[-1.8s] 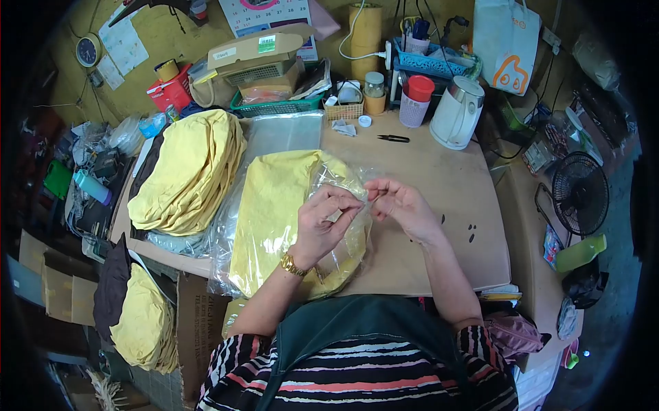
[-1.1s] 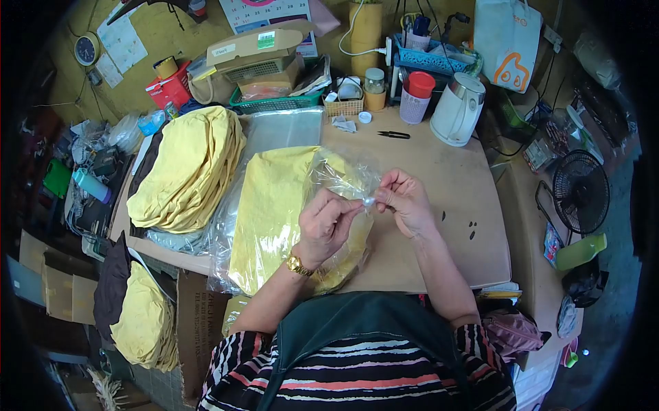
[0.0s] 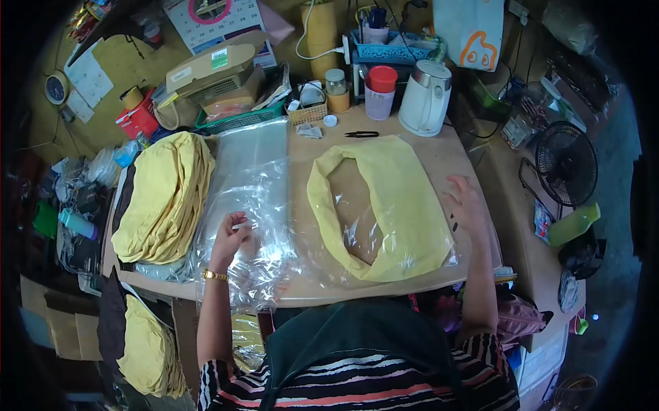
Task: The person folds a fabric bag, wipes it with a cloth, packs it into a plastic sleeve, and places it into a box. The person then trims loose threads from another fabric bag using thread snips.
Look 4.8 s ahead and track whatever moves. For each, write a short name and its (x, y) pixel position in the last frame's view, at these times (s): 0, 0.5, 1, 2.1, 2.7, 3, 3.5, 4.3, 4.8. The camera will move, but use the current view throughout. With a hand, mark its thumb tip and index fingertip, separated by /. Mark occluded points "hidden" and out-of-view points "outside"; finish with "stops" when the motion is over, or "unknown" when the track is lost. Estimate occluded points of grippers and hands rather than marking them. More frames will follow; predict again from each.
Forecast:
yellow fabric bag in clear plastic sleeve: (389, 209) (377, 203) (372, 208) (370, 206) (344, 217) (196, 254) (234, 339) (216, 335) (216, 335)
yellow fabric bag with dark brown lining: (154, 187) (154, 187) (154, 187) (154, 187) (154, 187) (154, 187) (154, 187) (154, 187) (140, 196)
left hand: (245, 219)/(242, 208) (215, 190)/(214, 198) (288, 243)/(280, 249) (287, 211)/(272, 192) (228, 229)/(219, 215) (196, 343)/(190, 335) (241, 395)/(237, 394) (136, 244)/(123, 236) (154, 207)/(148, 203)
right hand: (438, 195)/(445, 176) (371, 190)/(379, 167) (370, 189)/(378, 167) (354, 176)/(356, 159) (394, 207)/(392, 193) (220, 249)/(211, 243) (216, 319)/(213, 317) (332, 151)/(329, 142) (367, 128)/(367, 132)

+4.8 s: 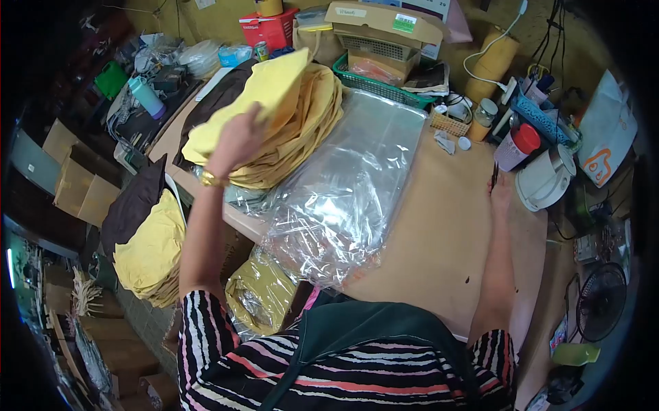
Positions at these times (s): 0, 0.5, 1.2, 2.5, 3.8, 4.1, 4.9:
yellow fabric bag with dark brown lining: (245, 103) (403, 208) (431, 245) (432, 259) (430, 264) (431, 267) (433, 256)
black thread snips: (494, 177) (428, 261) (465, 285) (448, 212) (459, 209) (476, 206) (487, 204)
right hand: (493, 172)/(490, 175) (424, 261)/(430, 240) (460, 285)/(460, 268) (424, 214)/(430, 206) (461, 220)/(471, 220) (461, 207)/(472, 208) (465, 198)/(470, 208)

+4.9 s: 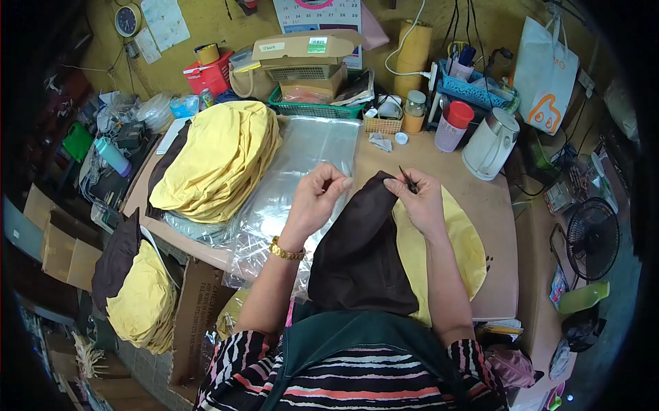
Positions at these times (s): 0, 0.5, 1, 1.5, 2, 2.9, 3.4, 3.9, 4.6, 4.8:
yellow fabric bag with dark brown lining: (396, 250) (397, 247) (408, 242) (408, 244) (407, 253) (402, 241) (402, 242) (400, 243) stops
black thread snips: (409, 181) (413, 177) (441, 171) (436, 174) (379, 189) (421, 170) (422, 173) (403, 177) (387, 187) (404, 168)
left hand: (349, 183)/(344, 188) (316, 171)/(315, 152) (296, 159)/(287, 149) (362, 184)/(361, 188) (352, 177)/(357, 188) (322, 163)/(329, 165) (354, 188)/(349, 194) (343, 179)/(345, 187) (344, 183)/(343, 191) (332, 173)/(338, 186)
right hand: (385, 181)/(395, 190) (391, 175)/(399, 185) (422, 165)/(426, 175) (416, 168)/(418, 177) (384, 198)/(388, 186) (400, 169)/(406, 179) (400, 171)/(410, 182) (392, 178)/(399, 169) (373, 184)/(386, 172) (386, 168)/(387, 169)

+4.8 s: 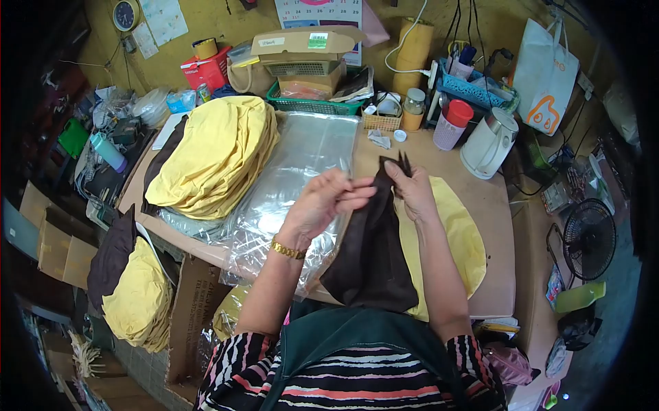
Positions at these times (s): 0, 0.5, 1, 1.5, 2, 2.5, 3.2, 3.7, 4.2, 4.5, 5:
yellow fabric bag with dark brown lining: (399, 245) (409, 237) (415, 233) (415, 232) (414, 232) (407, 243) (409, 246) (425, 234) (429, 231) (427, 228) (413, 229)
black thread snips: (405, 165) (438, 161) (448, 160) (454, 158) (453, 158) (383, 199) (380, 201) (429, 188) (412, 190) (429, 181) (438, 174)
left hand: (333, 169)/(339, 183) (353, 187)/(352, 190) (370, 209)/(371, 195) (344, 186)/(350, 186) (360, 201)/(361, 207) (349, 190)/(354, 201) (352, 193)/(355, 201) (353, 207)/(346, 192) (337, 189)/(347, 188) (373, 205)/(371, 217) (357, 218)/(352, 225)
right hand: (388, 165)/(388, 166) (420, 153)/(416, 154) (431, 151)/(428, 155) (438, 150)/(438, 157) (437, 149)/(437, 155) (385, 206)/(394, 192) (379, 204)/(397, 195) (416, 192)/(419, 180) (392, 191)/(401, 197) (410, 177)/(415, 180) (419, 170)/(422, 174)

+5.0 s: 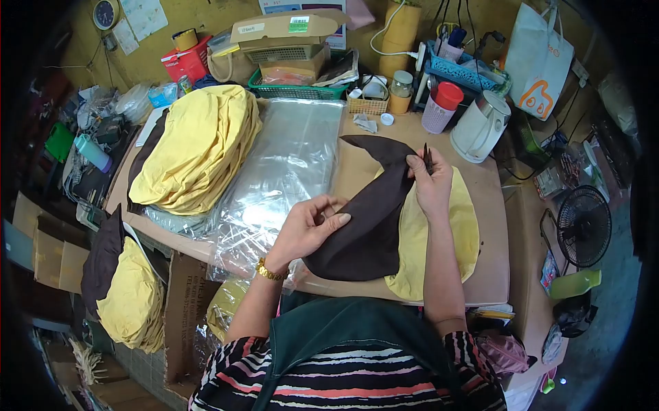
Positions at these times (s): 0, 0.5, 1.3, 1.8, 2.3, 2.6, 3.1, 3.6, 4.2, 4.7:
yellow fabric bag with dark brown lining: (402, 218) (418, 207) (422, 204) (425, 206) (425, 207) (427, 207) (424, 203) (423, 205) (429, 201) (419, 206)
black thread snips: (427, 159) (421, 194) (423, 182) (403, 202) (398, 211) (394, 214) (389, 201) (367, 207) (386, 177) (390, 190)
left hand: (342, 208)/(337, 215) (342, 214)/(335, 222) (287, 205)/(286, 201) (348, 198)/(346, 208) (330, 191)/(332, 191) (356, 217)/(345, 230) (340, 206)/(340, 212) (343, 207)/(344, 215) (356, 230)/(346, 230) (298, 213)/(303, 216)
right hand: (407, 155)/(410, 159) (416, 194)/(414, 179) (406, 177)/(410, 186) (392, 196)/(396, 196) (388, 208)/(396, 204) (382, 214)/(393, 207) (383, 206)/(391, 192) (370, 212)/(375, 201) (382, 179)/(391, 172) (354, 235)/(357, 224)

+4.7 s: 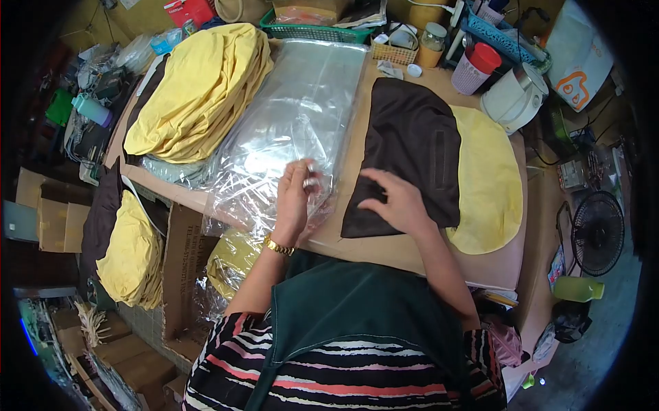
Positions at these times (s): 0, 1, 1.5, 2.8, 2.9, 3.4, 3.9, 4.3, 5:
yellow fabric bag with dark brown lining: (447, 170) (456, 164) (453, 168) (455, 167) (455, 167) stops
black thread snips: (413, 147) (419, 180) (392, 200) (403, 184) (414, 175) (410, 166) (413, 163) (391, 178) (411, 176)
left hand: (308, 163)/(313, 167) (332, 151)/(335, 164) (356, 245)/(353, 253) (358, 177)/(367, 187) (353, 173)/(364, 184) (353, 168)/(362, 170) (360, 167)/(369, 174) (360, 166)/(368, 170) (368, 178)/(365, 166)
right hand: (370, 192)/(375, 181) (413, 179)/(419, 173) (382, 203)/(391, 195) (388, 177)/(391, 170) (390, 168)/(393, 169) (386, 159)/(393, 168) (395, 158)/(400, 154) (399, 188)/(402, 172) (393, 182)/(404, 164)

